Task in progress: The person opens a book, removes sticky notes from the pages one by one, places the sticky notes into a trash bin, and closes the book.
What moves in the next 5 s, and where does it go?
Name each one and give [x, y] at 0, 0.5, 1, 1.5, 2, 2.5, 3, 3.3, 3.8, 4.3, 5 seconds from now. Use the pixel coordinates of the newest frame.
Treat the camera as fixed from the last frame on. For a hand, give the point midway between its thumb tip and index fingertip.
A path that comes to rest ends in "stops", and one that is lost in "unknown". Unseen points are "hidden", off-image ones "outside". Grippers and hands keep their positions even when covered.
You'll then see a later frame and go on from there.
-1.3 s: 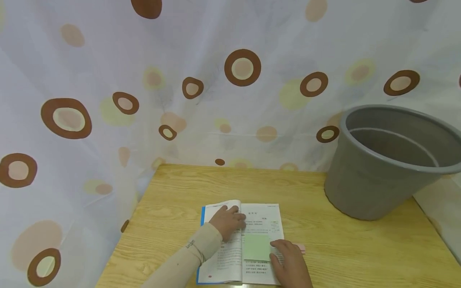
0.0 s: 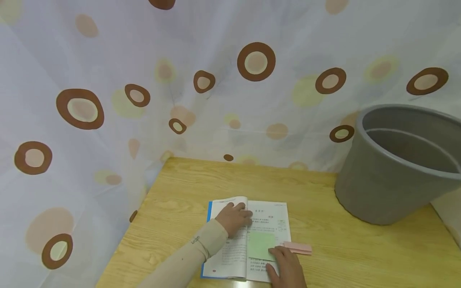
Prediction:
pink sticky note: [297, 248] [297, 248] [297, 248] [297, 248] [296, 248] [295, 247] [294, 247] [294, 247] [296, 245] [312, 234] [400, 162]
right hand: [271, 254] [272, 253] [295, 242] [302, 241] [301, 242] [300, 243] [301, 242] [300, 242] [300, 240] [313, 228] [401, 160]

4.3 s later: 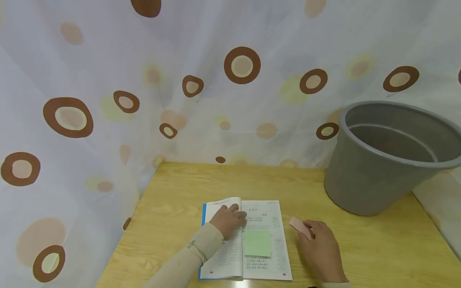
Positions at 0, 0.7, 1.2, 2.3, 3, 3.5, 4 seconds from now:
pink sticky note: [301, 228] [374, 154] [395, 130] hidden hidden hidden hidden
right hand: [303, 223] [378, 153] [403, 131] [402, 129] [357, 164] [289, 210] [268, 230]

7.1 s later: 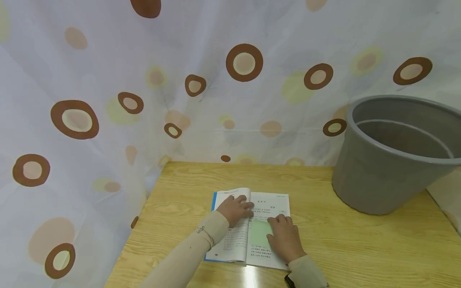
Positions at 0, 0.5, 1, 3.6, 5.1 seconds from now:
right hand: [271, 224] [274, 223] [276, 218] [438, 130] [319, 218]

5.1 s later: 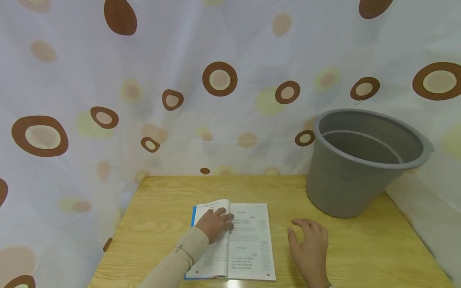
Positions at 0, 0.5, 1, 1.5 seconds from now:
left hand: [230, 227] [229, 225] [217, 216] [210, 211]
right hand: [294, 222] [270, 237] [240, 251] [239, 249]

